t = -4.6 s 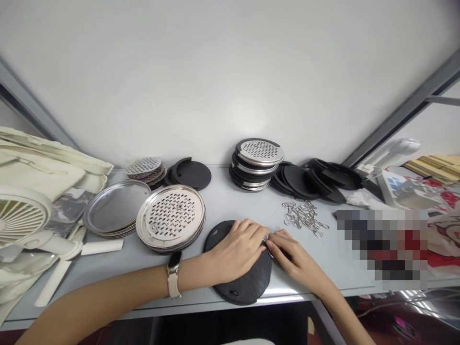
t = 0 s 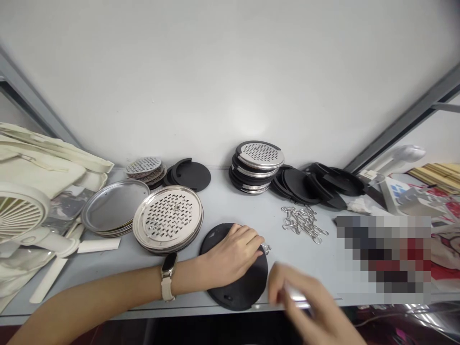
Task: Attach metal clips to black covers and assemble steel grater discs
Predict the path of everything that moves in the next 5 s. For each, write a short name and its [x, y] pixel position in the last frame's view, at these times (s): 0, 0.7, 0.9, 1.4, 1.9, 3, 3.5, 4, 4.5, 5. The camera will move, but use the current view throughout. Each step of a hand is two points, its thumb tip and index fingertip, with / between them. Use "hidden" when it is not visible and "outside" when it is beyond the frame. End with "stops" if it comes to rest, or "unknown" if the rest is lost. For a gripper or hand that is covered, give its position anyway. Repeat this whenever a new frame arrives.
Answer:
left hand: [260, 253]/[263, 252] [261, 252]/[273, 250] [262, 252]/[274, 247] [263, 253]/[274, 246] [263, 253]/[266, 250] [263, 254]/[266, 250] [264, 255]/[265, 242] [263, 255]/[264, 249] stops
right hand: [279, 273]/[266, 287] [268, 249]/[272, 262] [269, 249]/[273, 263] [268, 251]/[274, 266] [269, 250]/[274, 266] [270, 250]/[280, 269] [267, 252]/[278, 269] stops

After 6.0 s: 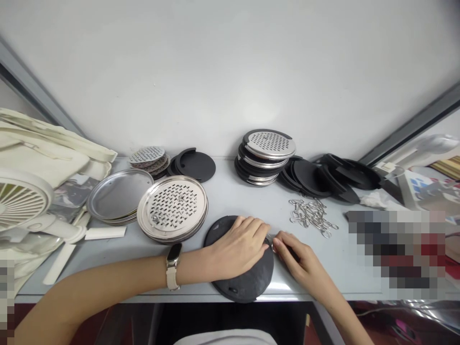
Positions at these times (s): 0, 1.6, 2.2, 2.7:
black round cover: [239, 259] hidden [239, 261] [241, 285]
small metal clip: [272, 242] [280, 237] [314, 224] hidden
right hand: [275, 240]/[282, 257] [285, 238]/[289, 254] [308, 226]/[313, 225] [276, 299]/[260, 275]

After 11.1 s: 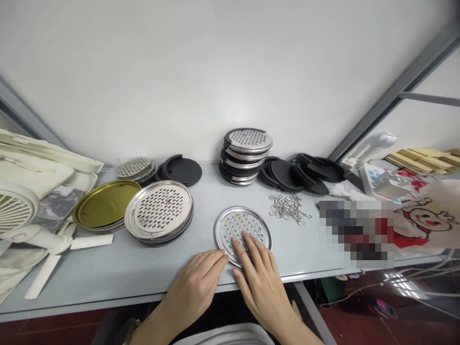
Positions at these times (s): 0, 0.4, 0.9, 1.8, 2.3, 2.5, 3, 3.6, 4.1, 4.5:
shallow round steel tray: [243, 236] [243, 236] [244, 236] [245, 243] [241, 240] [243, 242] [243, 243] [245, 246] stops
perforated steel grater disc: [241, 235] [242, 235] [243, 235] [245, 241] [241, 239] [244, 240] [244, 242] stops
left hand: [213, 270]/[231, 258] [213, 270]/[231, 258] [214, 274]/[230, 258] [242, 277]/[253, 281] [259, 283]/[263, 281] [266, 301]/[262, 240] [261, 289]/[255, 222] [260, 290]/[259, 227] [258, 291]/[258, 231] [260, 289]/[259, 231]
right hand: [235, 269]/[232, 240] [242, 265]/[236, 241] [236, 268]/[231, 241] [263, 234]/[257, 223] [258, 230]/[249, 218] [263, 234]/[256, 220] [262, 232]/[255, 223] [262, 231]/[256, 226] [260, 233]/[255, 230] [262, 232]/[259, 230]

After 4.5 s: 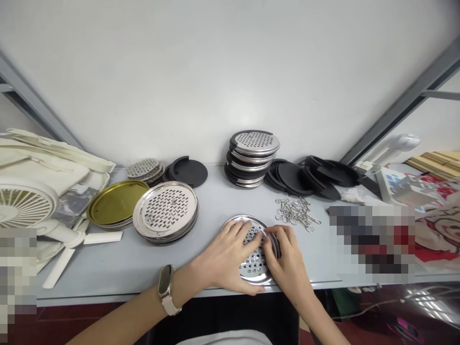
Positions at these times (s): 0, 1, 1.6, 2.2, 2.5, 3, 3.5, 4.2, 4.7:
left hand: [265, 296]/[265, 235] [265, 288]/[265, 228] [255, 278]/[254, 227] [253, 284]/[257, 231] [252, 279]/[258, 230] [254, 283]/[259, 231] [221, 242]/[231, 229] [219, 244]/[222, 230] [250, 265]/[247, 235]
right hand: [268, 237]/[264, 234] [265, 234]/[265, 229] [263, 232]/[262, 230] [266, 232]/[261, 230] [266, 231]/[262, 230] [264, 229]/[259, 228] [266, 231]/[258, 224] [253, 246]/[244, 235] [265, 249]/[259, 236]

